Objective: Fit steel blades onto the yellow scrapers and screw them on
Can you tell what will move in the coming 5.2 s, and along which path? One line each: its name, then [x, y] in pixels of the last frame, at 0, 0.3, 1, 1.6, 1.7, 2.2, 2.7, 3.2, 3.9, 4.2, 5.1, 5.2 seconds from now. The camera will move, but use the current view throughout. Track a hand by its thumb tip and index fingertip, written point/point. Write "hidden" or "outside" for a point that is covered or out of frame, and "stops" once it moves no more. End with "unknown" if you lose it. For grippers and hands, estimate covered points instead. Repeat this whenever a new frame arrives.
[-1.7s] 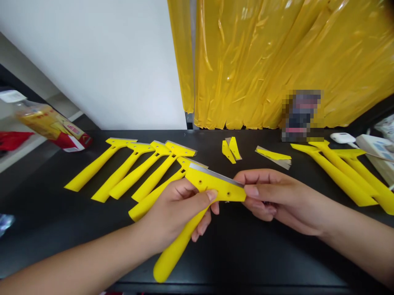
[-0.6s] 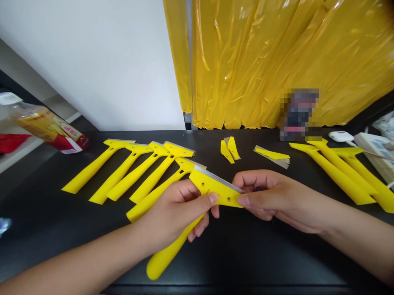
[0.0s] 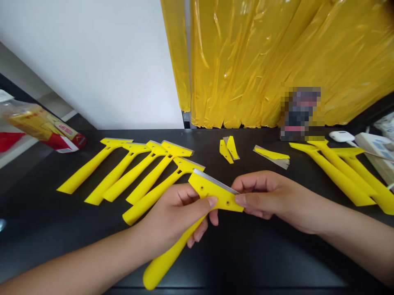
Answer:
yellow scraper with steel blade: [194, 220] [195, 220] [193, 222] [194, 220] [193, 221] [185, 206] [183, 203] stops
small screwdriver with dark red handle: hidden hidden hidden [250, 191] [250, 191] [249, 162] [244, 165] [240, 173] [236, 174] [238, 174] stops
left hand: [219, 196]/[215, 222] [221, 195]/[213, 214] [220, 193]/[215, 210] [219, 195]/[219, 215] [221, 194]/[220, 215] [206, 178]/[200, 203] [204, 175]/[199, 196] stops
right hand: [230, 202]/[237, 209] [226, 199]/[237, 208] [227, 194]/[232, 205] [228, 200]/[245, 209] [228, 200]/[245, 210] [247, 165]/[236, 172] [239, 165]/[237, 167] [240, 158]/[242, 168] [234, 163]/[237, 173] [236, 159]/[239, 171] stops

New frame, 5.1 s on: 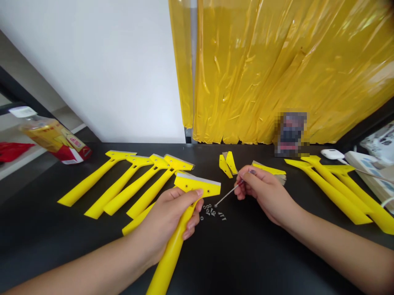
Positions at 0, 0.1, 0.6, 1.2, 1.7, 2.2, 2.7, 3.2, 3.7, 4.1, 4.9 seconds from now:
yellow scraper with steel blade: [185, 216] [185, 215] [187, 213] [193, 222] [194, 219] [196, 220] [196, 220] [197, 220] [197, 221] [196, 225] [197, 228]
small screwdriver with dark red handle: [238, 186] [238, 186] [243, 186] [245, 185] [244, 186] [243, 186] [244, 185] [244, 186] [246, 189] stops
small silver screw: [216, 206] [216, 205] [216, 207] [217, 205] [216, 206] [216, 206] [215, 205] [216, 207] [218, 212] [219, 214] [219, 218]
left hand: [206, 188]/[200, 211] [206, 188]/[200, 211] [205, 189]/[199, 210] [209, 201]/[204, 223] [209, 200]/[203, 222] [211, 202]/[204, 225] [210, 202]/[205, 225] [212, 202]/[205, 226] [217, 206]/[203, 227] [219, 209]/[204, 230] [218, 212]/[204, 233]
right hand: [237, 171]/[239, 182] [237, 173]/[238, 183] [245, 169]/[246, 182] [251, 167]/[249, 181] [249, 168]/[247, 183] [248, 167]/[246, 181] [249, 167]/[247, 181] [247, 168]/[247, 183] [248, 170]/[248, 184] [249, 170]/[248, 187] [248, 171]/[245, 189]

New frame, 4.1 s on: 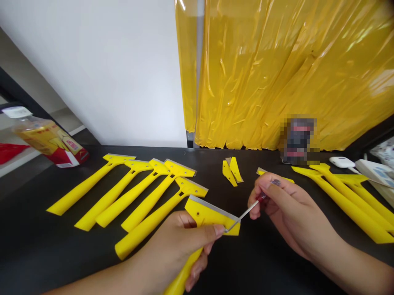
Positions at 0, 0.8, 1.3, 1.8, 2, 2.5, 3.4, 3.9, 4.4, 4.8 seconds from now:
yellow scraper with steel blade: [199, 243] [200, 246] [195, 249] [195, 252] [194, 253] [194, 255] [190, 252] [193, 252] [196, 261] [197, 256]
small screwdriver with dark red handle: [255, 203] [256, 206] [257, 203] [257, 202] [258, 203] [257, 204] [261, 196] [255, 266] [251, 219] [252, 215]
left hand: [225, 225]/[208, 249] [225, 228]/[208, 253] [221, 216]/[207, 249] [225, 218]/[211, 248] [225, 220]/[210, 250] [223, 222]/[209, 251] [210, 213]/[206, 238] [217, 211]/[213, 234] [222, 220]/[224, 252] [222, 215]/[227, 242]
right hand: [259, 180]/[258, 199] [258, 182]/[255, 202] [264, 179]/[259, 198] [265, 180]/[260, 197] [264, 181]/[258, 197] [268, 182]/[260, 199] [274, 176]/[262, 188] [242, 262]/[229, 255] [234, 231]/[240, 239] [234, 230]/[245, 237]

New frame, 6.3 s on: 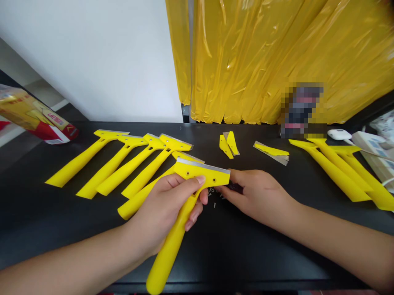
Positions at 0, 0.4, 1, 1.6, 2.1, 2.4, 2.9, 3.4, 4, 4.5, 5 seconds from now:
small screwdriver with dark red handle: [241, 177] [236, 179] [255, 185] [253, 185] [246, 176] [245, 176] [253, 157] [240, 174] [234, 176] [232, 179] [233, 180]
left hand: [207, 176]/[206, 204] [209, 177]/[207, 206] [209, 178]/[208, 206] [211, 177]/[206, 193] [213, 178]/[210, 195] [218, 183]/[212, 199] [215, 179]/[207, 196] [214, 179]/[206, 197] [214, 178]/[204, 200] [210, 176]/[206, 199] [207, 173]/[205, 197]
right hand: [220, 188]/[221, 189] [220, 186]/[219, 187] [230, 168]/[239, 185] [229, 178]/[233, 185] [228, 180]/[233, 188] [224, 181]/[229, 189] [236, 159]/[239, 174] [234, 153]/[239, 169] [226, 163]/[233, 176] stops

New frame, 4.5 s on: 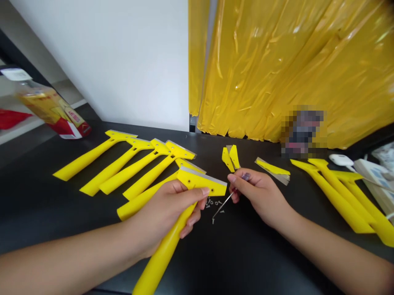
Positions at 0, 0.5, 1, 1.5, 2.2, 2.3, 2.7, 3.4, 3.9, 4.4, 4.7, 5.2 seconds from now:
small screwdriver with dark red handle: [233, 193] [234, 194] [237, 191] [243, 190] [252, 183] [251, 183] [252, 182] stops
small silver screw: [213, 220] [213, 222] [216, 219] [218, 217] [217, 202] [216, 200] stops
left hand: [212, 186]/[205, 209] [209, 183]/[204, 207] [210, 183]/[203, 205] [210, 185]/[200, 202] [211, 194]/[206, 211] [211, 193]/[206, 210] [212, 196]/[206, 214] [211, 196]/[205, 211] stops
right hand: [227, 176]/[232, 191] [230, 176]/[234, 190] [232, 174]/[236, 189] [240, 172]/[240, 189] [261, 165]/[253, 180] [262, 165]/[254, 180] [260, 165]/[256, 179] [261, 167]/[259, 180] [260, 169]/[256, 181] [259, 169]/[257, 180] [263, 165]/[261, 182] [264, 167]/[259, 183]

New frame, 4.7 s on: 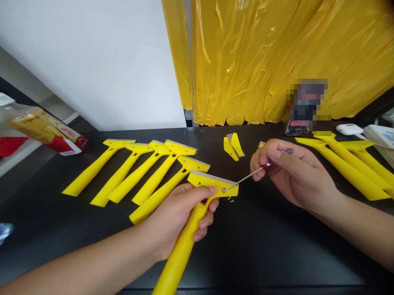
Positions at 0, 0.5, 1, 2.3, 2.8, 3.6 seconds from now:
yellow scraper with steel blade: [196, 216] [196, 217] [201, 220] stops
small screwdriver with dark red handle: [261, 169] [261, 169] [273, 201] [270, 203] [270, 198] [270, 204]
small silver screw: [224, 190] [224, 191] [230, 200] stops
left hand: [218, 188]/[213, 200] [220, 189]/[213, 202] [224, 194]/[218, 220] [224, 193]/[216, 216] stops
right hand: [267, 150]/[267, 168] [268, 152]/[266, 169] [263, 206]/[266, 205] [272, 216]/[271, 211] [272, 215]/[283, 213] [269, 214]/[279, 207]

